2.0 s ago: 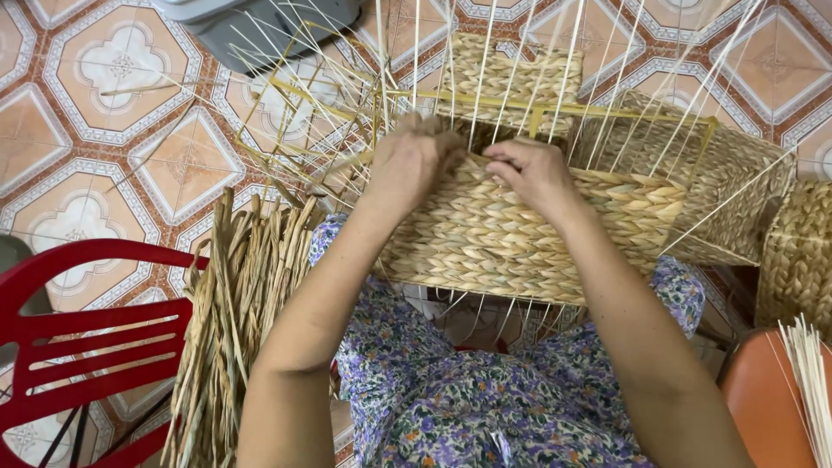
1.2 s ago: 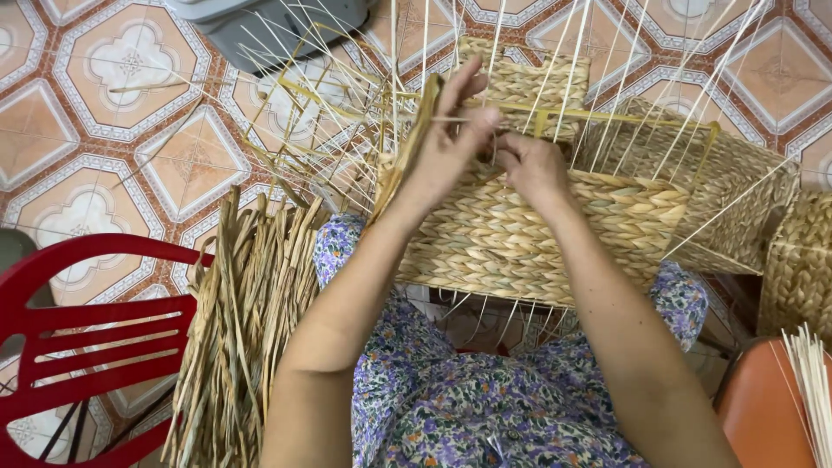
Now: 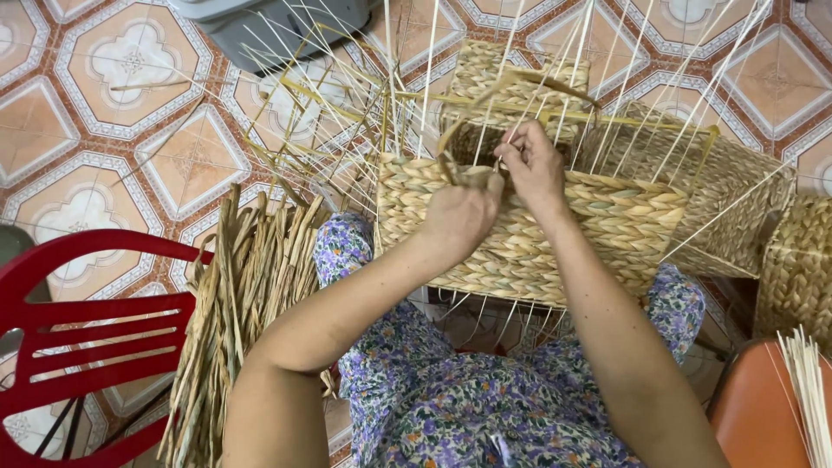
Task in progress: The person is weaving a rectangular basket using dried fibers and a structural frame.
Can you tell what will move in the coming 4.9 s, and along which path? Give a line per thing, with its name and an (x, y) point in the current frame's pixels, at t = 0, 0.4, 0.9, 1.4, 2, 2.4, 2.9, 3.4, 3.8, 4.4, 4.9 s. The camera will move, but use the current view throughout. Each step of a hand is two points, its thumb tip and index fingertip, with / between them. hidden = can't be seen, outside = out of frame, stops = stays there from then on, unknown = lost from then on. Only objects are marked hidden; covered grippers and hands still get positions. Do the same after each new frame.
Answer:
dried tan fiber strand: (501, 86) (510, 84) (398, 164) (361, 188) (361, 188) (361, 188) (361, 188) (361, 188) (352, 204) (336, 206) (336, 206)
left hand: (477, 198)/(476, 183) (502, 186)/(502, 162) (382, 177)/(360, 184) (488, 200)/(469, 185) (474, 158)/(470, 150) (472, 180)/(471, 156) (470, 149)/(472, 152) (489, 166)/(495, 171) (433, 163)/(425, 163) (262, 207)/(262, 204) (300, 225)/(293, 225)
right hand: (504, 145)/(509, 140) (509, 140)/(510, 137) (506, 142)/(511, 138) (507, 140)/(508, 131) (485, 167)/(486, 169) (497, 161)/(487, 156) (493, 154)/(493, 154) (490, 156)/(480, 157) (482, 155)/(483, 148) (574, 211)/(569, 203) (559, 220)/(555, 213)

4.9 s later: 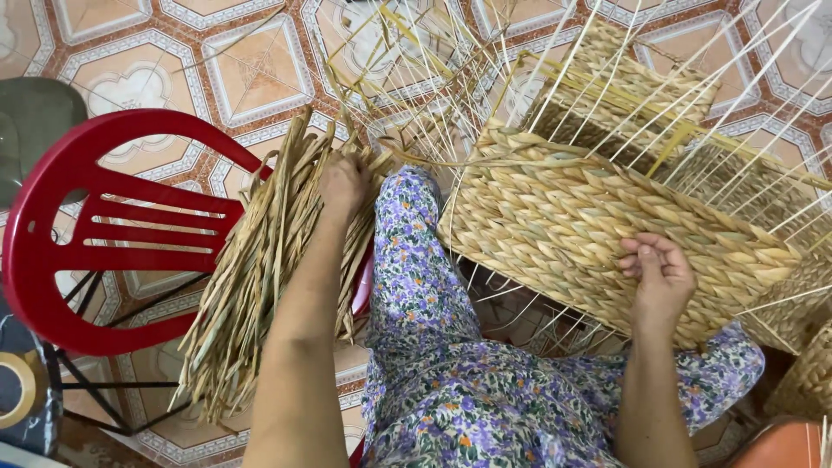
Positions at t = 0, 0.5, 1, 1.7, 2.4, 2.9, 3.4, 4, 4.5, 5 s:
unfinished woven basket with yellow frame and white spokes: (611, 218) (611, 218) (611, 218) (620, 241) stops
dried tan fiber strand: (455, 164) (455, 164) (455, 164) (455, 164) (455, 164) (455, 164) (455, 164) (474, 175) (452, 219) (537, 117)
long flat golden fiber strand: hidden hidden (164, 137) (431, 165) (436, 171) (439, 163) (432, 165) (440, 157) (434, 162) (396, 152)
left hand: (366, 170)/(359, 167) (338, 160)/(333, 160) (94, 58)/(110, 41) (581, 205)/(592, 181) (588, 150)/(587, 141) (586, 163)/(578, 155) (583, 161)/(576, 157) (568, 178)/(575, 168) (552, 188)/(569, 172) (533, 138)/(538, 124)
right hand: (645, 245)/(643, 236) (648, 247)/(644, 240) (648, 252)/(643, 243) (591, 201)/(594, 195) (611, 169)/(616, 167) (600, 188)/(605, 191) (597, 161)/(601, 160) (605, 138)/(611, 145) (612, 136)/(612, 143) (573, 158)/(569, 152)

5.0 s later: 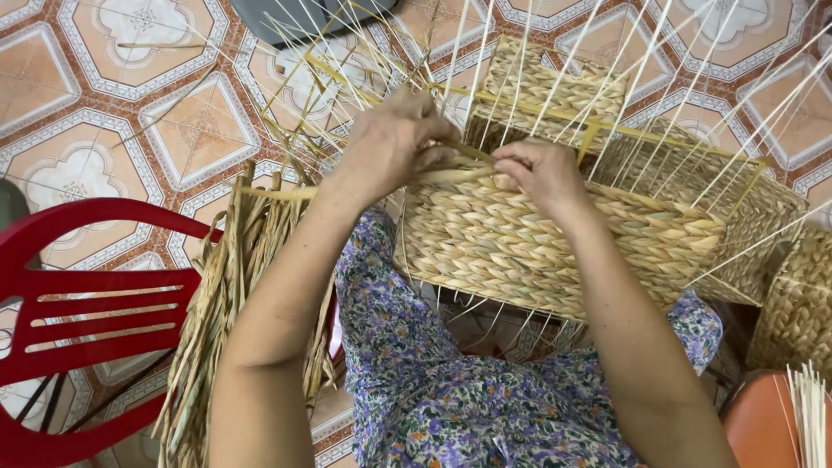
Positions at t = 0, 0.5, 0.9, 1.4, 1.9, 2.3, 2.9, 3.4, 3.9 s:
dried tan fiber strand: (435, 140) (411, 127) (388, 106) (395, 154) (390, 131) (407, 154) hidden hidden hidden
long flat golden fiber strand: (325, 192) (348, 196) (348, 203) (378, 200) (397, 195) (368, 202) (352, 154) (374, 92) (427, 98)
left hand: (447, 156)/(449, 142) (509, 121)/(510, 124) (443, 94)/(436, 48) (391, 131)/(372, 111) (420, 121)/(383, 69) (476, 190)/(468, 159) (451, 154)/(442, 144) (467, 159)/(466, 145) (481, 124)/(478, 124)
right hand: (497, 165)/(493, 159) (509, 152)/(509, 148) (496, 151)/(493, 148) (496, 150)/(500, 146) (513, 132)/(513, 136) (499, 138)/(504, 140) (483, 170)/(479, 157) (484, 151)/(489, 146) (498, 149)/(501, 143)

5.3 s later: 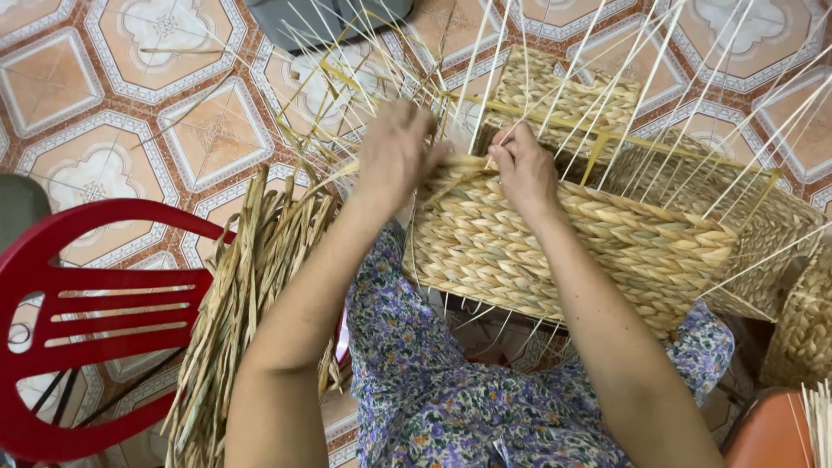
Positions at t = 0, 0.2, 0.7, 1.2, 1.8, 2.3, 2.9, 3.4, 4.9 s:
dried tan fiber strand: (439, 192) (438, 182) (433, 155) (448, 138) hidden hidden hidden hidden hidden
long flat golden fiber strand: (354, 168) (379, 158) (279, 178) (233, 210) (378, 141) (372, 137) (349, 219) (342, 195) (323, 164)
left hand: (449, 148)/(424, 130) (453, 176)/(454, 160) (410, 148)/(400, 153) (411, 206)/(376, 199) (466, 135)/(480, 122) (426, 131)/(446, 93) (442, 159)/(438, 150) (435, 186)/(444, 158) (414, 141)/(402, 141)
right hand: (493, 146)/(502, 140) (512, 143)/(514, 139) (464, 171)/(461, 157) (470, 156)/(473, 154) (478, 150)/(483, 144) (475, 150)/(471, 147) (466, 157)/(464, 146) (493, 131)/(489, 131) (451, 143)/(456, 137)

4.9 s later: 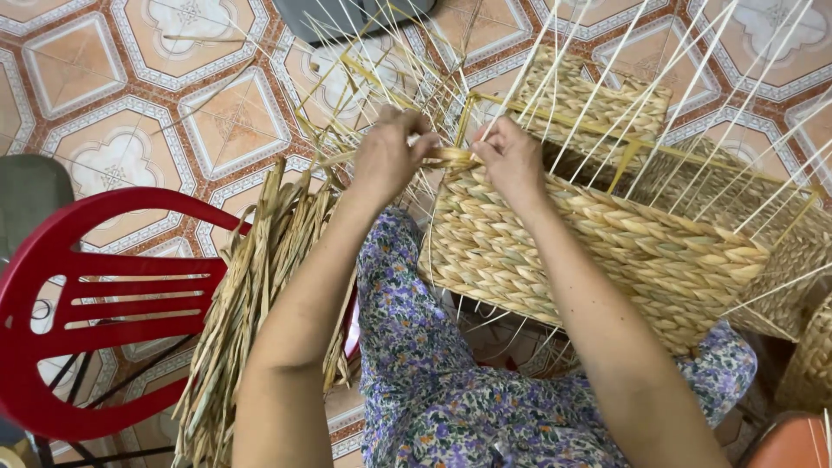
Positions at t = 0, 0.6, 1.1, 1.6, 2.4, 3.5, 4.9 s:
unfinished woven basket with yellow frame and white spokes: (591, 244) (587, 240) (589, 237) (585, 242) (592, 240) (578, 248) (558, 245)
long flat golden fiber strand: (345, 159) (320, 151) (297, 145) (304, 130) (443, 179) (462, 216) (462, 216)
left hand: (437, 139)/(425, 138) (448, 168)/(442, 143) (424, 148)/(403, 143) (481, 164)/(457, 153) (447, 125)/(459, 124) (400, 114)/(408, 124) (355, 136)/(355, 148)
right hand: (475, 141)/(480, 136) (459, 164)/(454, 140) (455, 152)/(458, 151) (467, 140)/(474, 128) (462, 145)/(457, 137) (736, 363)/(731, 348) (765, 384)/(768, 369)

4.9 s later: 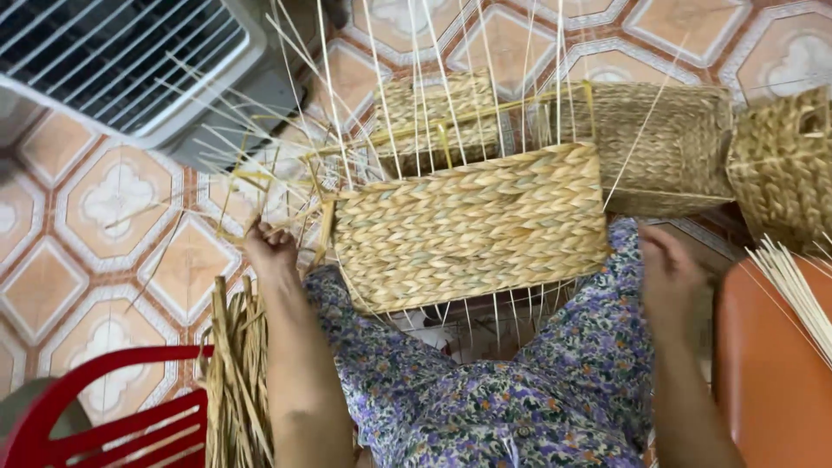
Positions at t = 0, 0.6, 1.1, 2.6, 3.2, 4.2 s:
unfinished woven basket with yellow frame and white spokes: (468, 218) (475, 208) (493, 236) (466, 228) (489, 244) (489, 244)
bundle of thin white sticks: (801, 296) (801, 296) (801, 296) outside outside (826, 304)
left hand: (253, 217)/(257, 227) (340, 246)/(330, 234) (357, 280)/(348, 261) (350, 288)/(319, 266) (435, 260)/(435, 242) (339, 206)/(368, 197)
right hand: (649, 243)/(647, 229) (596, 205)/(608, 185) (627, 222)/(630, 208) (817, 285)/(819, 269) outside (820, 321)/(818, 322)

